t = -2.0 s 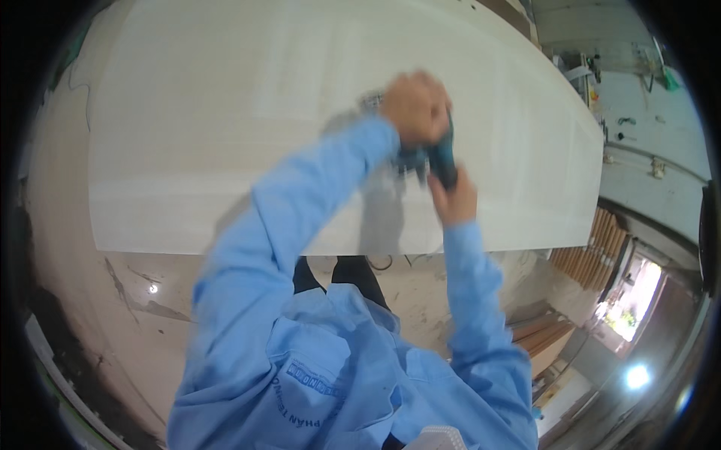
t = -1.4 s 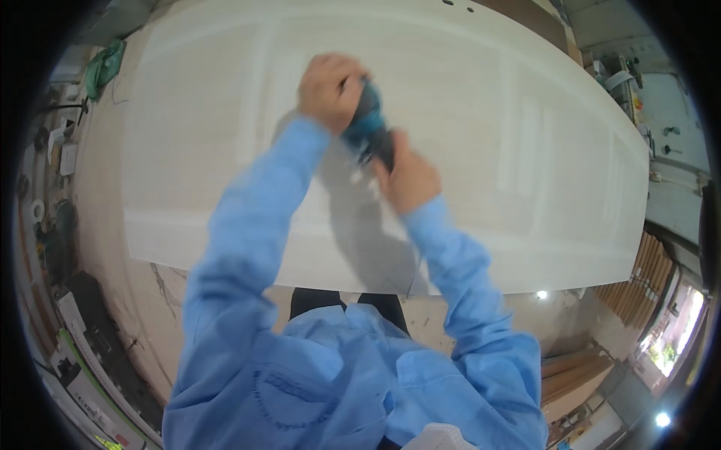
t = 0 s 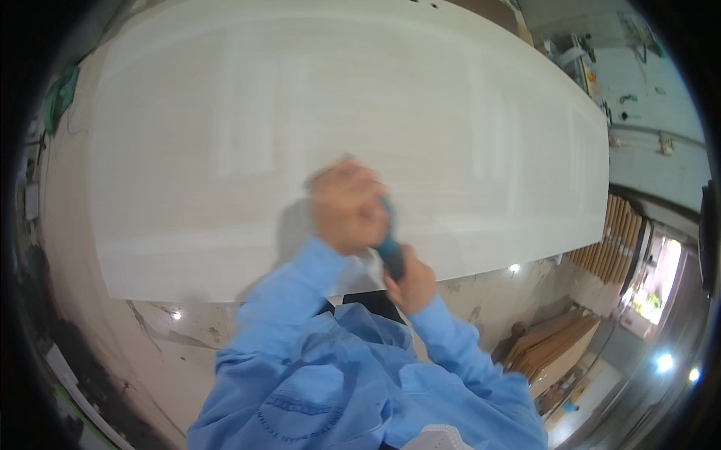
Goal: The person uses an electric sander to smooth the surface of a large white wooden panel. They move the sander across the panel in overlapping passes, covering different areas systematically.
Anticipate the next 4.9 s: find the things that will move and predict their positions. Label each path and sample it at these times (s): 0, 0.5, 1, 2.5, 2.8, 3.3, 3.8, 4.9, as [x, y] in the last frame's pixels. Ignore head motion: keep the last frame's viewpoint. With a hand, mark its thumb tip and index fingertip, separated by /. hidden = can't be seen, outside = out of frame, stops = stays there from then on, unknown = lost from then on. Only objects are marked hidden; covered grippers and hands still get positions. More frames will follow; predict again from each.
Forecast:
teal electric sander: [367, 225] [489, 175] [510, 175] [471, 116] [457, 41] [449, 45] [322, 20] [331, 172]
left hand: [370, 203]/[380, 192] [516, 160]/[516, 162] [539, 172]/[536, 166] [488, 95]/[488, 81] [478, 20]/[473, 12] [471, 26]/[468, 22] outside [327, 161]/[318, 142]
right hand: [384, 271]/[397, 247] [491, 215]/[504, 205] [506, 210]/[518, 210] [477, 159]/[489, 145] [463, 63]/[473, 61] [460, 74]/[471, 70] [339, 44]/[347, 29] [376, 220]/[368, 186]

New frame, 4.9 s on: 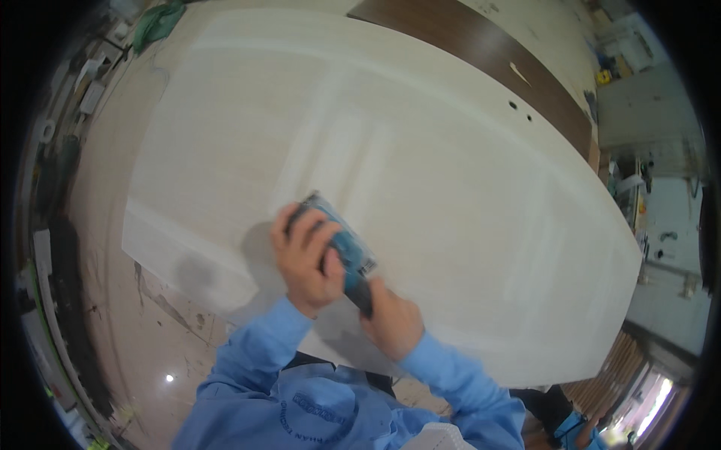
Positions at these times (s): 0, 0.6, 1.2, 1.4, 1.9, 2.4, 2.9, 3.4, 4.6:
teal electric sander: [337, 250] [366, 286] [369, 289] [332, 301] [237, 338] [236, 319] [162, 307] [257, 349] [119, 296]
left hand: [334, 241]/[333, 218] [383, 298]/[387, 276] [389, 307]/[390, 282] [348, 320]/[350, 299] [242, 353]/[232, 335] [244, 341]/[237, 322] [142, 291]/[141, 280] [259, 370]/[257, 357] [102, 286]/[101, 276]
right hand: [364, 309]/[370, 275] [392, 337]/[406, 322] [395, 341]/[410, 326] [364, 354]/[376, 336] [276, 374]/[278, 360] [266, 363]/[272, 352] [183, 325]/[188, 312] [285, 393]/[290, 384] [141, 311]/[137, 297]

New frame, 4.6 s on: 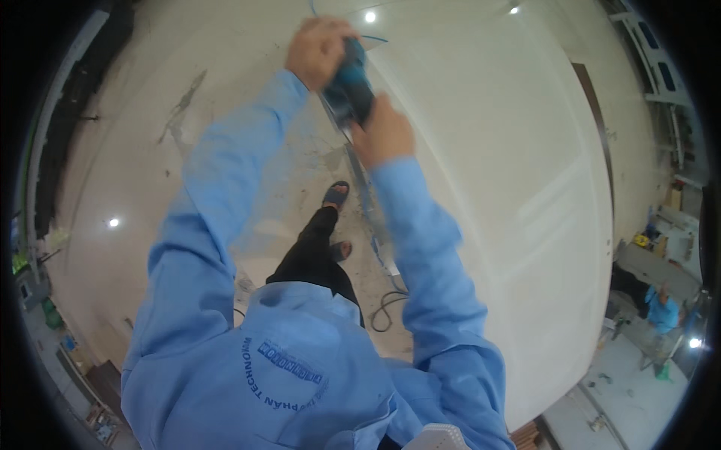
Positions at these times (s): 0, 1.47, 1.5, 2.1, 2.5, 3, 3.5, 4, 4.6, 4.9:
teal electric sander: [347, 81] [362, 126] [359, 130] [449, 67] [504, 57] [473, 52] [527, 46] [550, 48] [542, 36] [557, 50]
left hand: [340, 43]/[355, 35] [389, 99]/[404, 84] [378, 113]/[396, 95] [480, 52]/[476, 51] [536, 49]/[537, 53] [494, 48]/[504, 54] [551, 41]/[553, 47] [569, 46]/[569, 52] [566, 36]/[568, 43] [576, 51]/[575, 56]
right hand: [355, 126]/[375, 109] [376, 182]/[392, 174] [366, 195]/[381, 185] [429, 92]/[447, 100] [489, 75]/[502, 88] [434, 60]/[447, 71] [500, 56]/[515, 67] [532, 54]/[542, 64] [516, 41]/[528, 52] [537, 52]/[546, 61]

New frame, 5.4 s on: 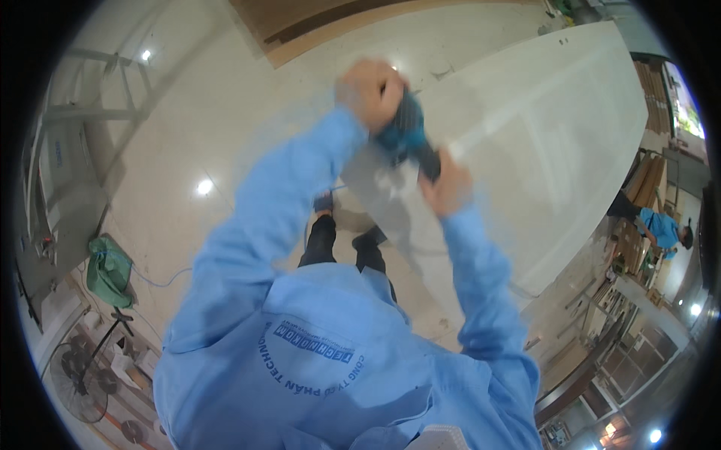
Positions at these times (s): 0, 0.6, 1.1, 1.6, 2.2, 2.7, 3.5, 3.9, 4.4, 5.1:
teal electric sander: [402, 129] [447, 155] [519, 175] [523, 226] [523, 251] [464, 304] [493, 269] [513, 251] [550, 197] [533, 180]
left hand: [391, 82]/[401, 85] [453, 116]/[458, 119] [542, 152]/[539, 156] [548, 207]/[548, 210] [549, 234]/[547, 236] [484, 321]/[493, 311] [507, 274]/[521, 263] [533, 253]/[542, 240] [576, 189]/[575, 181] [560, 171]/[559, 164]
right hand: [421, 173]/[430, 153] [452, 198]/[464, 189] [507, 213]/[519, 210] [504, 257]/[517, 255] [501, 277]/[512, 277] [434, 338]/[445, 338] [465, 302]/[481, 296] [490, 276]/[498, 278] [536, 217]/[544, 220] [518, 203]/[530, 204]

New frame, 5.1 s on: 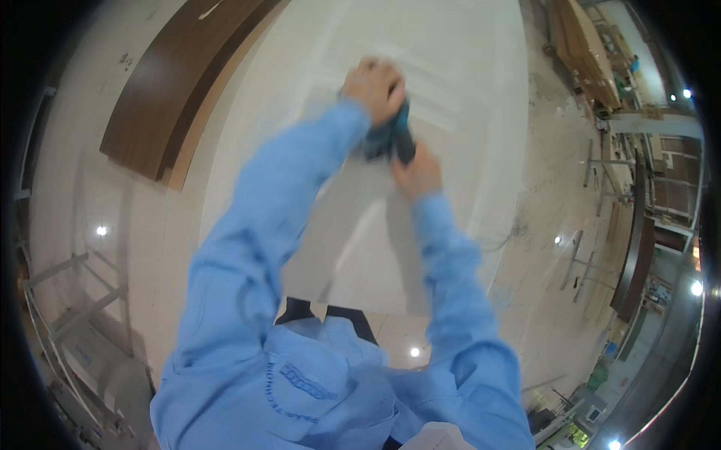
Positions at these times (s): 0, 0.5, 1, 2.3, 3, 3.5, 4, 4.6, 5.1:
teal electric sander: [385, 121] [356, 97] [324, 209] [405, 297] [454, 261] [475, 105] [354, 93] [257, 212] [249, 182]
left hand: [400, 87]/[397, 80] [358, 59]/[359, 53] [317, 195]/[319, 172] [428, 312]/[439, 297] [473, 273]/[485, 256] [493, 84]/[490, 73] [356, 65]/[355, 51] [250, 200]/[248, 177] [231, 149]/[236, 139]
right hand: [393, 156]/[409, 144] [371, 127]/[386, 113] [358, 255]/[365, 232] [410, 345]/[424, 338] [443, 307]/[458, 302] [468, 125]/[481, 123] [366, 126]/[383, 110] [296, 255]/[306, 237] [280, 214]/[288, 193]

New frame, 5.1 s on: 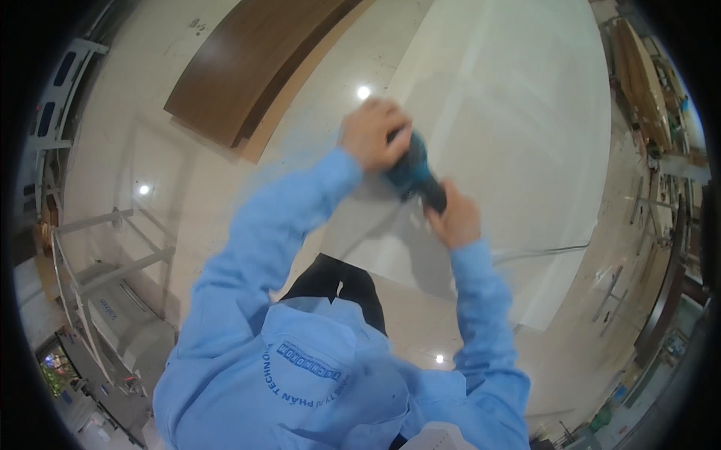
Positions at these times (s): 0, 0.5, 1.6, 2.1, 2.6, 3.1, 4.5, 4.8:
teal electric sander: [408, 169] [391, 155] [465, 57] [444, 112] [474, 25] [468, 15] [468, 113] [505, 67]
left hand: [405, 132]/[407, 124] [373, 119]/[386, 114] [481, 22]/[480, 30] [448, 78]/[449, 79] outside/[482, 7] outside [490, 89]/[490, 88] [523, 47]/[520, 49]
right hand: [427, 207]/[438, 188] [410, 205]/[424, 187] [487, 93]/[498, 91] [457, 165]/[465, 166] [487, 57]/[497, 56] [485, 46]/[496, 45] [455, 166]/[468, 167] [499, 105]/[508, 106]

